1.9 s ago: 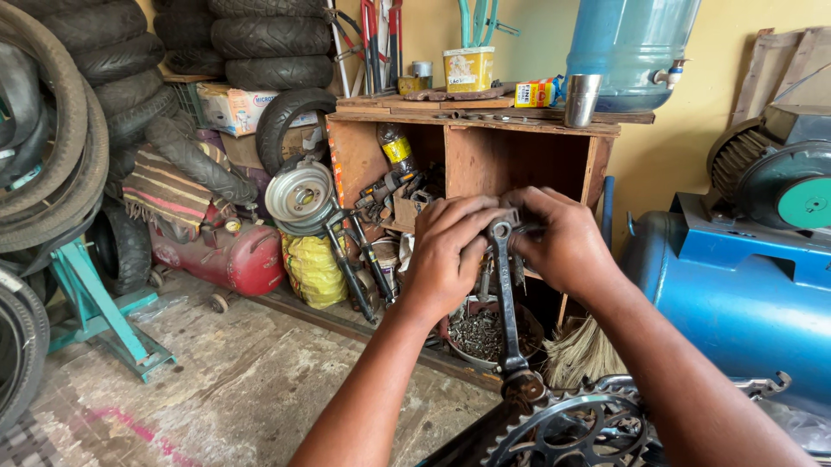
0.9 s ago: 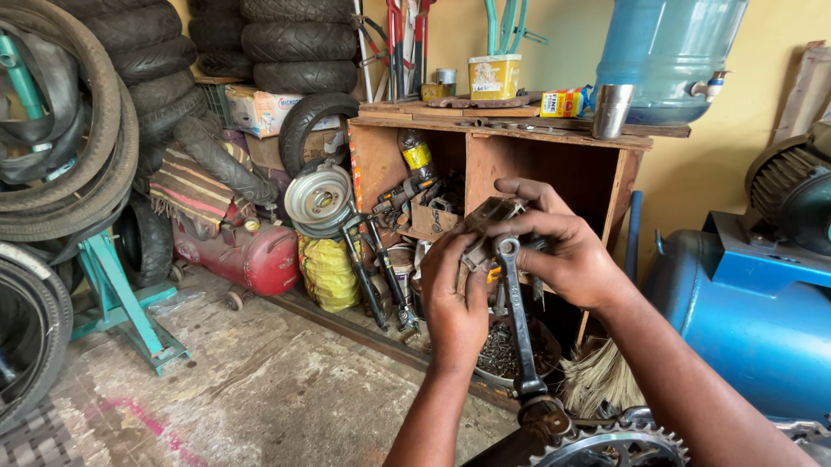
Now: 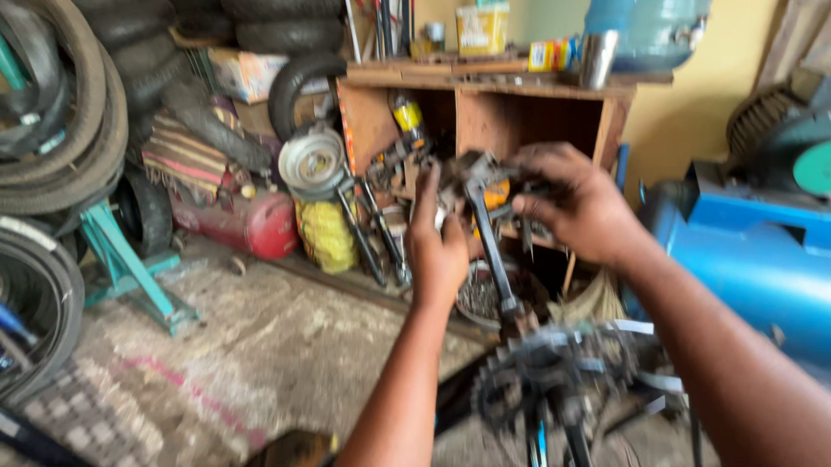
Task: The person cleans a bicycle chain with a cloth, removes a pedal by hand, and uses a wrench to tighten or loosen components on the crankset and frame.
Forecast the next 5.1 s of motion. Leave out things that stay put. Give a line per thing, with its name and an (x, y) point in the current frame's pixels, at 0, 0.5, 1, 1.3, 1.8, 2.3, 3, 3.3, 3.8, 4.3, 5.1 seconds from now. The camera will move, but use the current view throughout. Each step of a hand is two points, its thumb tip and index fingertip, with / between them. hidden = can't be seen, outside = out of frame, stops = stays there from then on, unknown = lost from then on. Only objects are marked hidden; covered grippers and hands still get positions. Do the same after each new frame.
bicycle crankset with black chainring: (545, 376) (551, 369) (600, 371) hidden hidden hidden outside outside (559, 422) (548, 365) (551, 400)
silver open-ended wrench: hidden hidden hidden outside outside outside hidden hidden hidden (564, 173) (579, 166)
left hand: (450, 213)/(436, 167) (524, 270)/(510, 240) (567, 389)/(509, 337) outside outside outside outside outside/(678, 397) outside outside (718, 421)/(637, 344)
right hand: (514, 209)/(511, 167) (644, 328)/(627, 298) outside outside outside outside unknown

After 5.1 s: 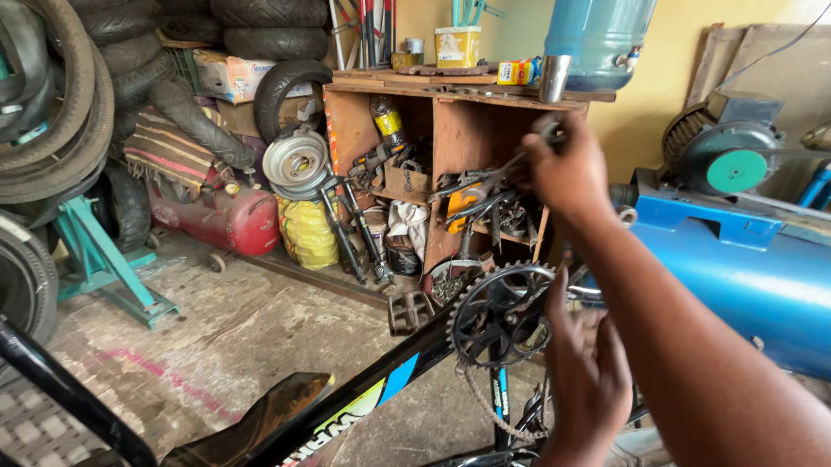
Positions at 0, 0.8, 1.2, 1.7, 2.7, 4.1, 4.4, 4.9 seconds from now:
metal bicycle pedal: (410, 313) (410, 313) (410, 313) (410, 313) (377, 211) (357, 272) stops
bicycle crankset with black chainring: (504, 318) (505, 318) (515, 321) (514, 323) (512, 320) (511, 315) (491, 306) (520, 316)
silver open-ended wrench: (519, 158) (506, 102) (479, 110) (442, 133) (418, 240) (353, 285) (358, 306) (352, 231)
left hand: (600, 313)/(558, 275) (524, 399)/(513, 387) (519, 384)/(509, 370) (502, 369)/(496, 356) (384, 233)/(400, 223) (346, 292)/(347, 283) (342, 301)/(344, 301) (359, 234)/(357, 237)
right hand: (529, 140)/(538, 130) (522, 63)/(535, 53) (485, 72)/(492, 61) (422, 130)/(397, 116) (444, 248)/(441, 248) (616, 307)/(630, 277) (600, 281)/(610, 247) (593, 364)/(604, 354)

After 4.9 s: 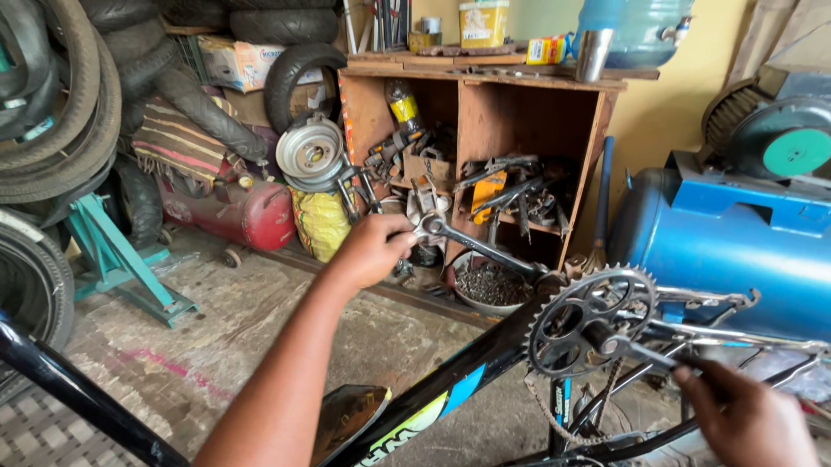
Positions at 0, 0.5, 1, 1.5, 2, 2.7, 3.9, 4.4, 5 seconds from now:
metal bicycle pedal: (427, 205) (427, 205) (447, 188) (466, 171) (451, 177) (447, 181) hidden (455, 175) (455, 175)
bicycle crankset with black chainring: (592, 322) (589, 325) (574, 337) (589, 334) (590, 326) (586, 334) (581, 334) (591, 327) (597, 325)
silver open-ended wrench: (410, 235) (420, 187) (449, 131) (463, 110) (515, 157) (480, 240) (501, 172) (489, 236) (438, 139)
left hand: (415, 237)/(412, 240) (418, 200)/(421, 189) (453, 141)/(467, 135) (519, 193)/(465, 145) (497, 176)/(475, 192) (504, 197)/(484, 225) (492, 152)/(482, 149) (470, 221)/(498, 221) (433, 119)/(425, 120)
right hand: (681, 376)/(689, 363) (670, 386)/(673, 371) (476, 154)/(475, 97) (470, 125)/(439, 31) (554, 131)/(563, 138) (502, 261)/(515, 245) (510, 181)/(514, 163) (524, 248)/(525, 244) (518, 243)/(505, 238)

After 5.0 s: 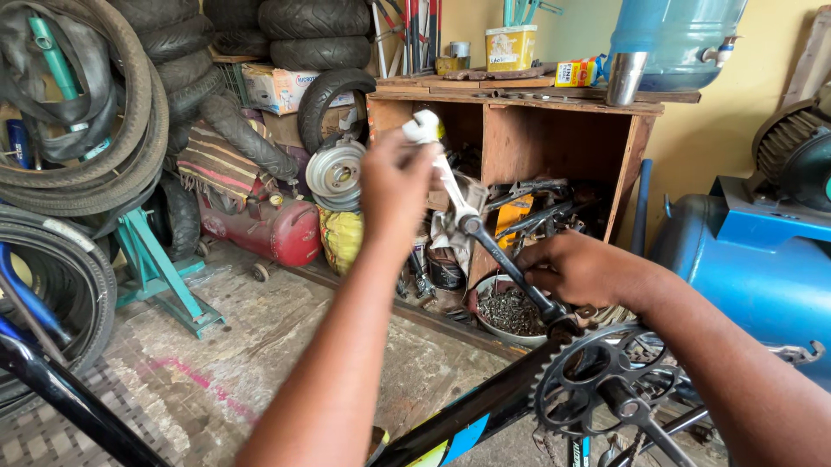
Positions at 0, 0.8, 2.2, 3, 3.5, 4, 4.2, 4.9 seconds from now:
metal bicycle pedal: (461, 205) (445, 229) (481, 194) (481, 200) (469, 204) (476, 201) (464, 205) (424, 254)
bicycle crankset with black chainring: (608, 383) (591, 379) (591, 386) (592, 390) (596, 386) stops
silver open-ended wrench: (444, 171) (493, 263) (496, 268) (523, 185) (524, 164) (466, 151) (482, 148) (472, 266)
left hand: (439, 152)/(431, 152) (435, 246)/(455, 252) (474, 228)/(517, 238) (472, 216)/(466, 198) (484, 233)/(467, 203) (493, 226)/(478, 196) (483, 229)/(473, 198) (446, 266)/(429, 268)
right hand: (528, 282)/(515, 274) (530, 273)/(514, 265) (533, 310)/(533, 293) (528, 203)/(531, 138) (534, 158)/(561, 118) (465, 146)/(434, 72) (480, 128)/(468, 91) (509, 249)/(515, 257)

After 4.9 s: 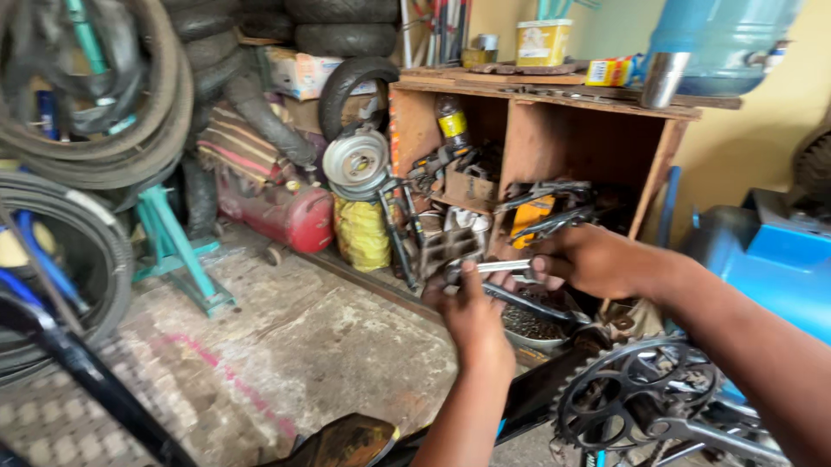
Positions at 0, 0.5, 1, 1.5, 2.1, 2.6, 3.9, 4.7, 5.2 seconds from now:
metal bicycle pedal: (451, 250) (452, 240) (469, 229) (465, 233) (464, 237) (454, 241) (475, 222) (489, 226) (441, 269)
bicycle crankset with black chainring: (636, 400) (637, 398) (661, 396) (640, 399) (640, 400) (646, 397) (626, 396) (635, 394) (610, 383)
silver open-ended wrench: (500, 266) (498, 265) (518, 258) (533, 241) (507, 266) (486, 247) (537, 220) (539, 230) (669, 109)
left hand: (473, 264)/(455, 265) (464, 272)/(489, 263) (515, 263)/(514, 260) (504, 263)/(510, 257) (502, 267)/(501, 252) (491, 271)/(501, 252) (484, 237)/(492, 241) (478, 241)/(502, 246) (470, 290)/(486, 306)
right hand: (541, 251)/(545, 260) (514, 299)/(525, 300) (533, 316)/(525, 313) (544, 257)/(546, 246) (513, 282)/(511, 275) (491, 255)/(491, 242) (571, 99)/(580, 89) (523, 172)/(525, 164) (707, 120)/(695, 133)

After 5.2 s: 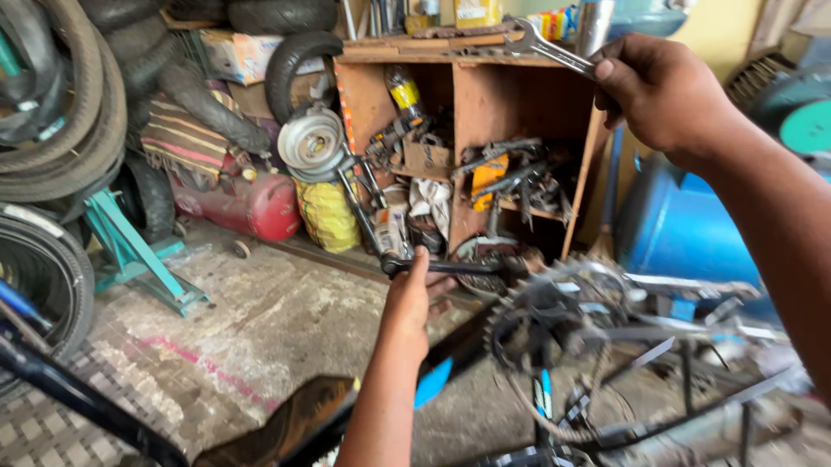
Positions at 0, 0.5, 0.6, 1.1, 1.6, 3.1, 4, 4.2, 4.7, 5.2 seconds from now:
bicycle crankset with black chainring: (556, 318) (538, 291) (547, 300) (578, 314) (552, 354) stops
silver open-ended wrench: (569, 60) (763, 173) outside outside outside outside outside outside outside hidden
left hand: (421, 252)/(440, 265) (428, 287)/(446, 312) (453, 287)/(455, 290) (583, 291)/(559, 266) (701, 439)/(681, 419) outside outside outside outside outside
right hand: (599, 66)/(594, 80) (826, 186)/(772, 190) outside outside outside/(813, 411) outside outside outside outside outside

